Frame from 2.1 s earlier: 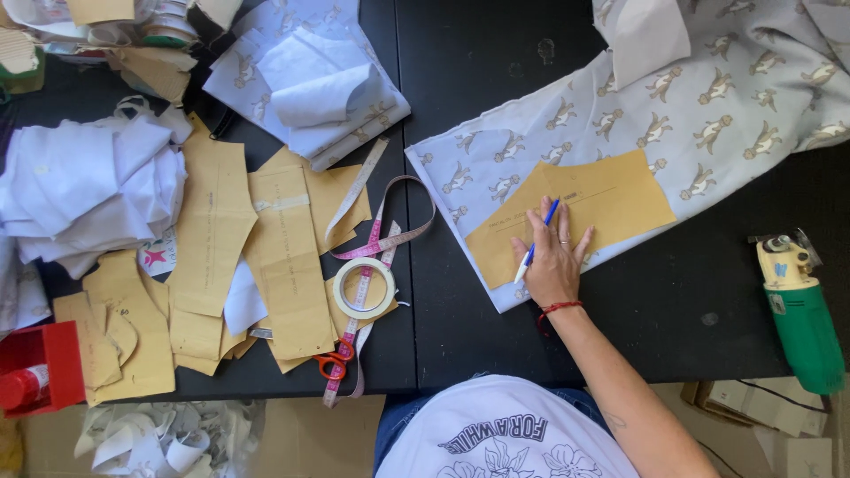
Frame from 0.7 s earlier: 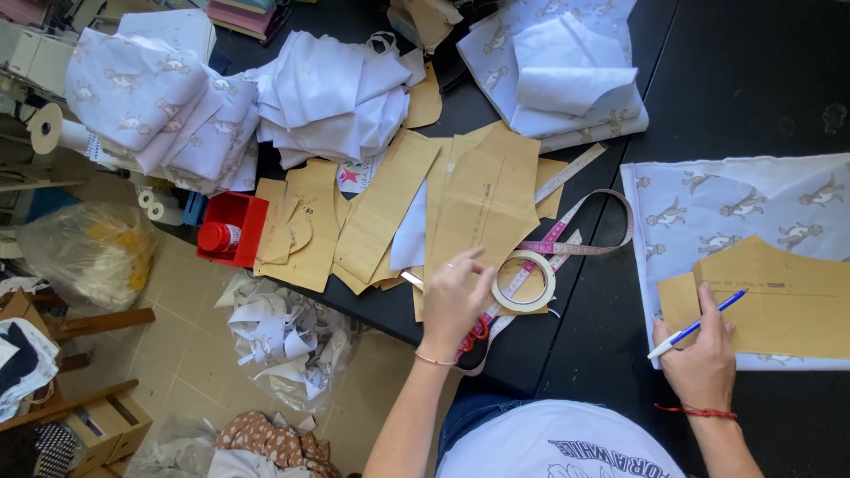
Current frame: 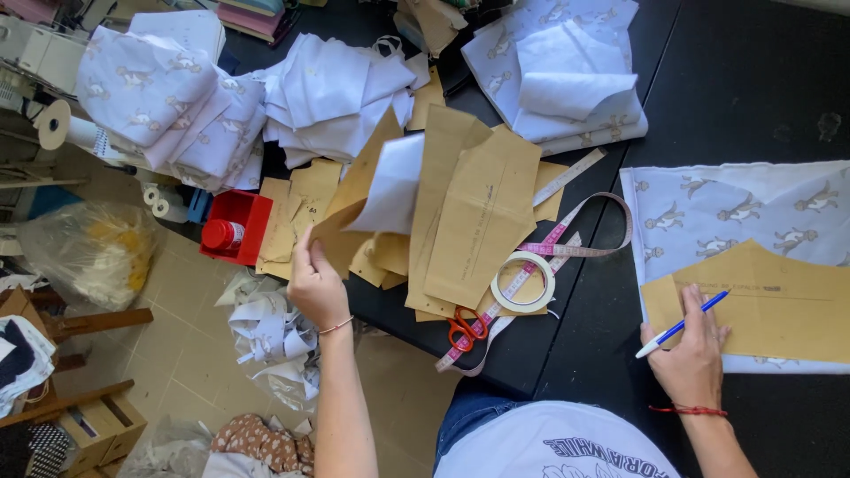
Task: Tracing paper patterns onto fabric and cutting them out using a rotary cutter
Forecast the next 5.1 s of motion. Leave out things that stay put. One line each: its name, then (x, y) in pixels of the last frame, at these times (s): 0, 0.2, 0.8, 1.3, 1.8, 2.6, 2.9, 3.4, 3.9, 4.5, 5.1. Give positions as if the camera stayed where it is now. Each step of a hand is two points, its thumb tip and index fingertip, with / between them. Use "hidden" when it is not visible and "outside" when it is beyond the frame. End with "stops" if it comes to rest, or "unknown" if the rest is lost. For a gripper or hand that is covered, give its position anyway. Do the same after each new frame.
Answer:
blue and white pen: (681, 325) (681, 326) (681, 325) (685, 320) (691, 318) (794, 348) outside outside outside outside outside
large brown paper pattern with dark lettering: (764, 303) (763, 303) (765, 299) (773, 287) (783, 291) (808, 307) (804, 305) (804, 305) (804, 305) (800, 301) (787, 297)
long pale blue animal-print fabric: (744, 219) (744, 219) (744, 219) (744, 219) (744, 219) (744, 219) outside outside outside outside outside
long tapered brown paper pattern: (356, 199) (341, 209) (341, 213) (348, 216) (352, 220) stops
small cut piece of pale blue fabric: (392, 183) (385, 166) (404, 176) stops
left hand: (315, 241)/(308, 229) (299, 250)/(291, 238) (301, 261)/(292, 254) (311, 267)/(301, 260) (318, 272)/(306, 265) (672, 390)/(682, 386) (685, 371)/(667, 360) (694, 353)/(679, 351) (693, 356)/(694, 349) (656, 219)/(638, 212) (712, 232)/(746, 212)
right hand: (646, 332)/(683, 290) (645, 333)/(684, 290) (640, 332)/(680, 289) (642, 323)/(681, 287) (648, 318)/(689, 287) (737, 338)/(795, 310) outside outside outside outside outside

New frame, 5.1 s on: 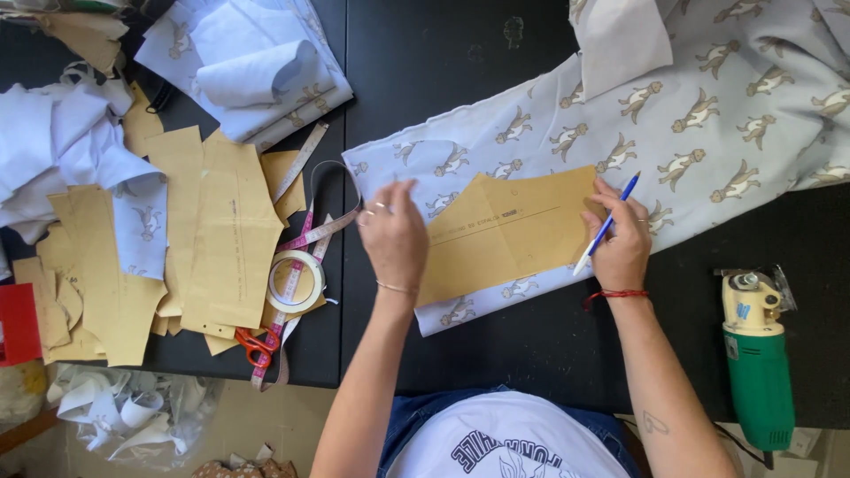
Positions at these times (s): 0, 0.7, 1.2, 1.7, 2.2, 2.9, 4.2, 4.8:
blue and white pen: (606, 224) (625, 250) (608, 259) (609, 257) (604, 252) (646, 227) (557, 199) (498, 225)
left hand: (399, 204)/(410, 179) (528, 284)/(516, 237) (525, 283)/(514, 237) unknown
right hand: (581, 209)/(591, 198) (596, 238)/(607, 220) (591, 238)/(589, 235) (594, 236)/(590, 232) (588, 240)/(590, 228) (628, 205)/(624, 192) (530, 197)/(528, 192) (473, 229)/(467, 223)

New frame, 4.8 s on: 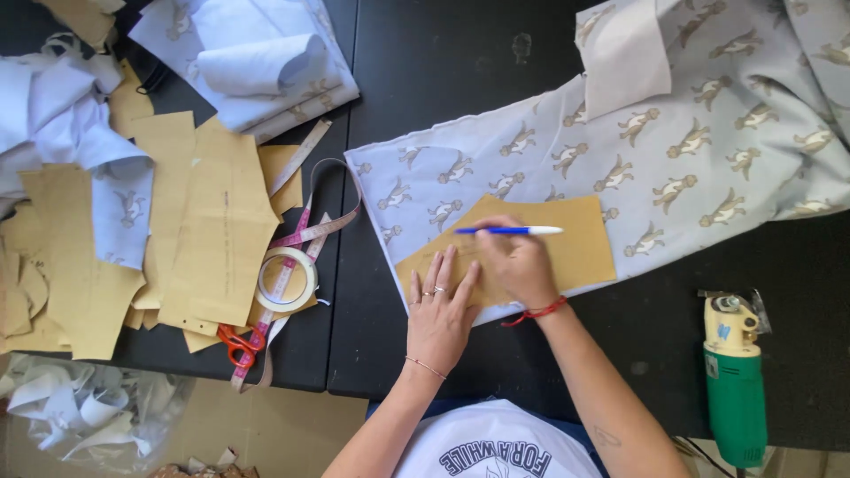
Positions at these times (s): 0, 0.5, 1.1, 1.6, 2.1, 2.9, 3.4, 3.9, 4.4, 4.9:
blue and white pen: (507, 231) (508, 193) (458, 308) (645, 265) (679, 259) (659, 356) (655, 355) (642, 352) (645, 350) (660, 349)
roll of masking tape: (286, 279) (286, 279) (286, 279) (286, 279) (286, 279) (511, 357) (523, 370) (521, 374) (521, 372) (524, 367)
left hand: (477, 309)/(477, 265) (472, 311)/(474, 266) (428, 307)/(440, 280) (423, 309)/(442, 278) (412, 305)/(432, 287) (516, 378)/(499, 387) (534, 389)/(518, 396) stops
right hand: (482, 234)/(476, 227) (487, 202)/(484, 200) (441, 316)/(432, 311) (614, 275)/(607, 270) (641, 270)/(637, 269) (549, 355)/(574, 379) (546, 355)/(568, 387) (538, 354)/(558, 395) (539, 349)/(561, 384) (553, 347)/(566, 376)

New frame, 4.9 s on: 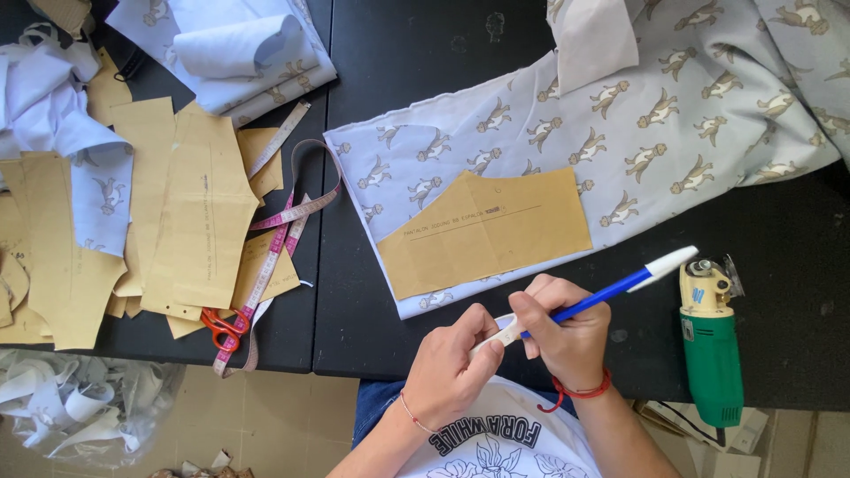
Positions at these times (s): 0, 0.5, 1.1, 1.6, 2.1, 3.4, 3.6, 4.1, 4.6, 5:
blue and white pen: (611, 291) (526, 348) (578, 302) (561, 294) outside outside outside (544, 225) (581, 211) (637, 285)
large brown paper pattern with dark lettering: (486, 228) (486, 228) (486, 228) (474, 253) outside outside outside hidden hidden hidden
roll of masking tape: (499, 335) (454, 295) (361, 266) (402, 293) (491, 461) outside outside (354, 327) (337, 284) (336, 285)
left hand: (497, 343)/(485, 351) (474, 311)/(463, 318) (366, 276)/(370, 271) (409, 327)/(415, 321) outside/(555, 473) outside outside (336, 358)/(348, 307) (350, 313)/(348, 281) (343, 316)/(353, 300)
right hand: (513, 298)/(526, 325) (492, 301)/(487, 302) (556, 252)/(558, 240) (578, 267)/(615, 234) outside outside outside (552, 225)/(553, 220) (573, 209)/(591, 206) (626, 249)/(572, 270)

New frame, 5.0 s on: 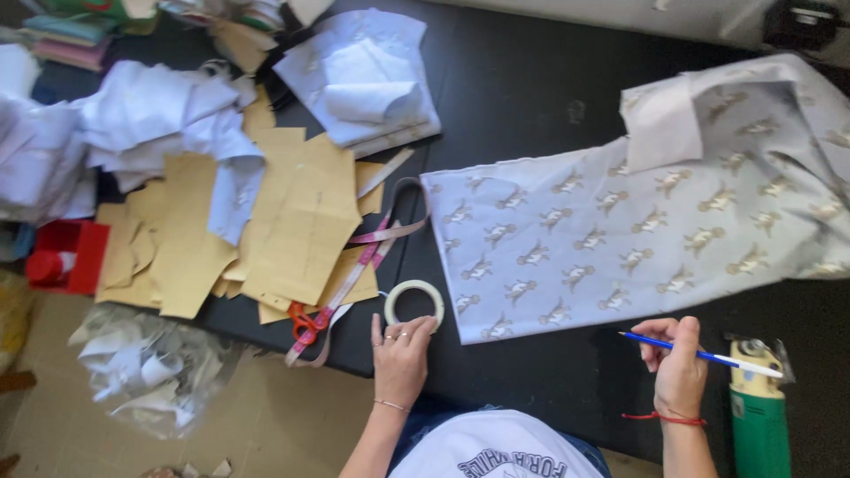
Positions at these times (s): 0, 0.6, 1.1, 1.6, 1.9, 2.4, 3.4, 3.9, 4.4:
blue and white pen: (700, 355) (556, 347) (546, 335) (524, 328) (517, 330) (516, 331) (510, 329) (507, 324) (553, 243)
small curved brown paper pattern: (116, 246) (116, 246) (116, 246) (116, 246) (116, 246) (110, 244) (127, 241) (181, 175) (482, 204)
wide pointed brown paper pattern: (312, 223) (292, 209) (277, 200) (287, 211) stops
left hand: (424, 335)/(436, 322) (312, 271)/(285, 247) (289, 267)/(277, 244) (183, 258)/(158, 253) (173, 273)/(141, 264) (143, 273)/(147, 270) (121, 274)/(99, 270) (212, 211)/(209, 214) (465, 235)/(468, 237)
right hand: (692, 320)/(636, 331) (512, 318)/(511, 319) (514, 311)/(515, 310) (491, 308)/(494, 305) (484, 311)/(486, 308) (484, 311)/(484, 308) (479, 312)/(481, 311) (481, 296)/(474, 285) (529, 224)/(540, 210)

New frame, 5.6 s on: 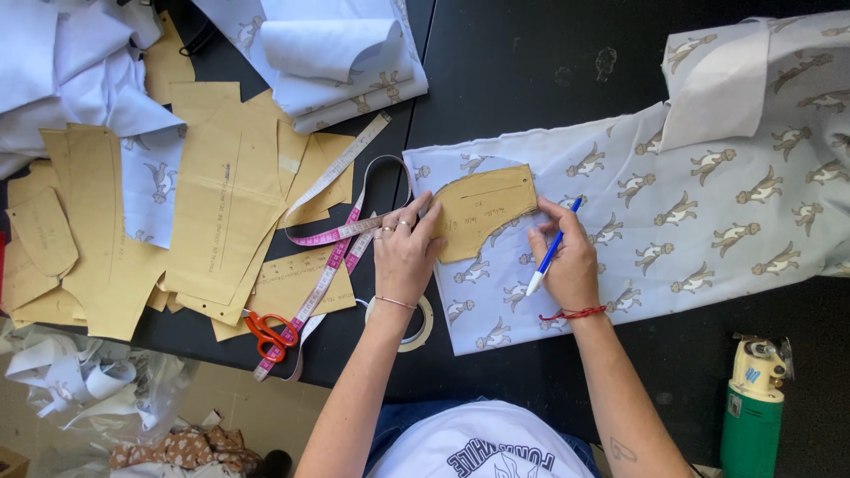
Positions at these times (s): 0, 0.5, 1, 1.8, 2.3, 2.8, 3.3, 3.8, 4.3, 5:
blue and white pen: (554, 247) (542, 244) (552, 245) (556, 205) (556, 210) (522, 264) (534, 237) (526, 231) (520, 242) (535, 247)
small curved brown paper pattern: (481, 208) (477, 201) (462, 205) (487, 193) (483, 193) (531, 192) (492, 235) (482, 204) stops
left hand: (439, 242)/(438, 206) (486, 240)/(494, 214) (485, 233)/(466, 183) (434, 206)/(415, 174) (428, 207)/(421, 171) (455, 210)/(455, 187) (460, 228)/(460, 221) (431, 225)/(434, 204) (455, 227)/(463, 214) (467, 250)/(484, 207)
right hand: (533, 228)/(543, 203) (523, 230)/(526, 204) (513, 225)/(518, 205) (530, 198)/(542, 176) (528, 201)/(546, 185) (484, 238)/(500, 235) (519, 223)/(524, 220) (510, 225)/(517, 214) (504, 235)/(508, 226) (523, 238)/(525, 226)

